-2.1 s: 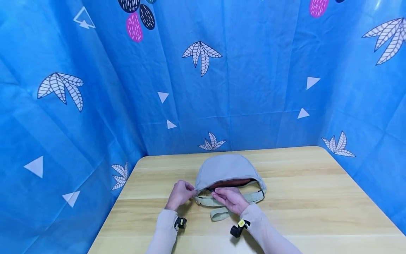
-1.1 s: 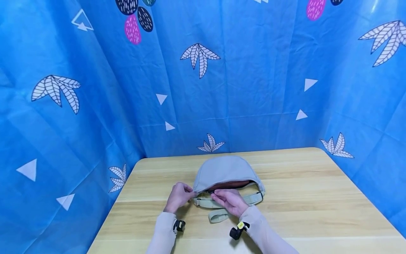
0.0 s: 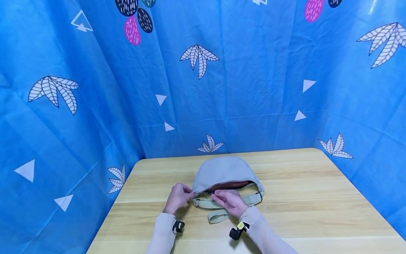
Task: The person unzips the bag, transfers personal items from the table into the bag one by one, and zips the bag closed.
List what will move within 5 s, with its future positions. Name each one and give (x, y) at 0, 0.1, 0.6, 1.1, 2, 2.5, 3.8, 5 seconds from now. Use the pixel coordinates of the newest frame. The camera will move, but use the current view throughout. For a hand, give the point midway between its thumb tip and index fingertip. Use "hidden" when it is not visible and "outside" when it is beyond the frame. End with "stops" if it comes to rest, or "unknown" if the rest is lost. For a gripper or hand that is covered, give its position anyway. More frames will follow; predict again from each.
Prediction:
right hand: (212, 194) (212, 193) (213, 194) (213, 194) (214, 194) (218, 193) (221, 192) (223, 192)

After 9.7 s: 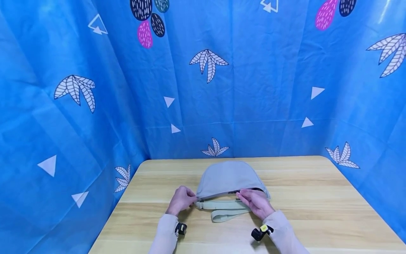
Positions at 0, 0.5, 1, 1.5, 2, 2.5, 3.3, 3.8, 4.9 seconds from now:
right hand: (238, 192) (241, 193) (243, 192) (244, 191) (245, 190) (246, 190) (246, 190) (248, 190) (251, 190)

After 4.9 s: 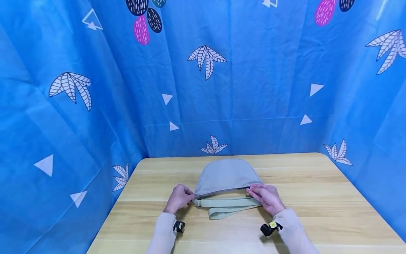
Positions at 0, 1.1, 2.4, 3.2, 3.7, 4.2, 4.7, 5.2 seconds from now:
right hand: (249, 188) (252, 189) (259, 188) (261, 188) (263, 188) (266, 189) (268, 189) (271, 189)

